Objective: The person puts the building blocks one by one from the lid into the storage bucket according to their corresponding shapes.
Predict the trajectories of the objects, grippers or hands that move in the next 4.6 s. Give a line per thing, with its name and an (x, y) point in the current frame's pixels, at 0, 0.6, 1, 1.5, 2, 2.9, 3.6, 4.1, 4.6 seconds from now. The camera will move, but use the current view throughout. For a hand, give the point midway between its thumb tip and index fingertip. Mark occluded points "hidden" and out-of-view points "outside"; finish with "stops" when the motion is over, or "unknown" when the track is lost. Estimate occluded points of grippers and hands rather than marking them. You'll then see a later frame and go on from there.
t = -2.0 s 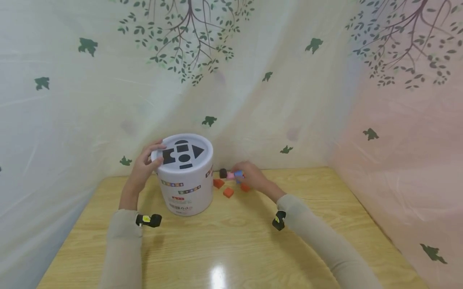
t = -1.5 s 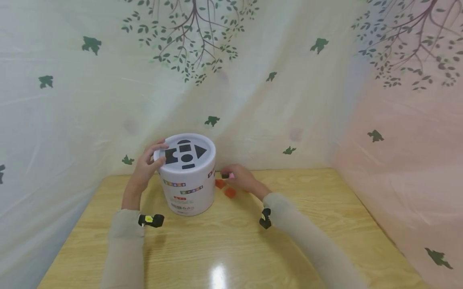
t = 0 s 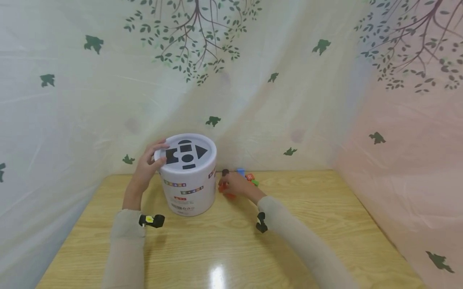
orange triangular block: (222, 188) (223, 196) (224, 199) (226, 201) (228, 199) (230, 149) (203, 149) (201, 152) hidden
right hand: (221, 189) (225, 198) (227, 201) (229, 203) (225, 203) (230, 148) (204, 148) (201, 149) (200, 147)

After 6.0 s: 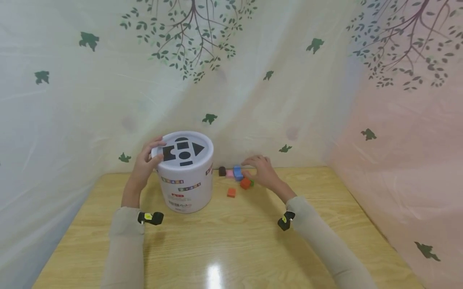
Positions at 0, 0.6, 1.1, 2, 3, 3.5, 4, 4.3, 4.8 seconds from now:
orange cube block: (245, 184) (246, 183) (245, 183) (240, 186) (238, 176) (234, 157) (224, 137) (209, 133) (193, 132)
right hand: (243, 169) (246, 182) (245, 183) (242, 187) (241, 175) (237, 157) (227, 138) (212, 134) (197, 132)

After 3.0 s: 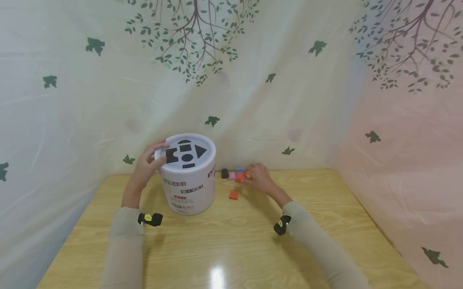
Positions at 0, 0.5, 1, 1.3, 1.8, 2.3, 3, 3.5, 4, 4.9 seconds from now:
orange cube block: (240, 177) (235, 159) (226, 139) (210, 136) (196, 135) (187, 141) (184, 144) hidden hidden hidden
right hand: (243, 177) (239, 159) (229, 140) (214, 136) (200, 134) (191, 139) (187, 142) (187, 143) (189, 143) (231, 154)

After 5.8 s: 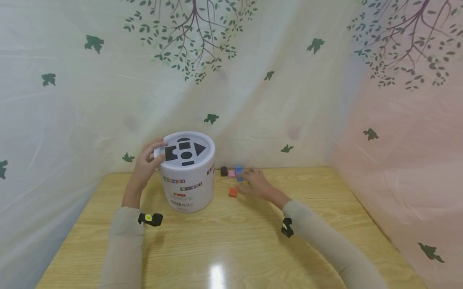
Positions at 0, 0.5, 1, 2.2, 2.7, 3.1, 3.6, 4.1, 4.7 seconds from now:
flat orange block: (233, 192) (233, 192) (232, 192) (231, 199) (232, 191) (232, 165) (208, 152) (189, 161) (186, 158)
right hand: (238, 182) (235, 189) (234, 192) (233, 199) (233, 192) (233, 166) (209, 152) (190, 160) (184, 158)

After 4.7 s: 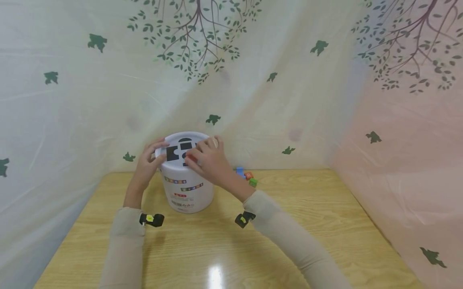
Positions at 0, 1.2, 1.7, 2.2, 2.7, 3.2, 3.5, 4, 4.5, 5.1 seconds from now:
flat green block: (253, 183) (253, 183) (253, 183) (253, 183) (253, 183) (253, 183) (253, 182) (253, 182) (253, 183) (249, 172)
right hand: (187, 158) (188, 156) (215, 154) (248, 162) (255, 175) (257, 181) (257, 182) (257, 184) (257, 184) (253, 173)

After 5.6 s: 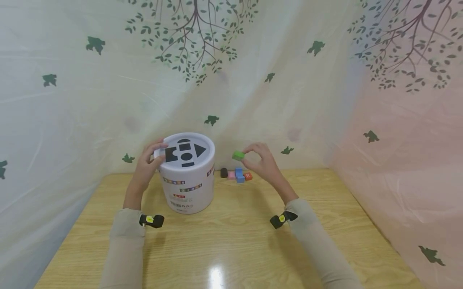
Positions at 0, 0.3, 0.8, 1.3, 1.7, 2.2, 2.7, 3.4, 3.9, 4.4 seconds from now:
flat green block: (238, 156) (227, 150) (207, 148) (194, 155) (189, 160) (187, 160) hidden hidden hidden hidden
right hand: (243, 157) (233, 151) (213, 149) (200, 155) (195, 158) (194, 159) (193, 157) (206, 153) (233, 157) (248, 164)

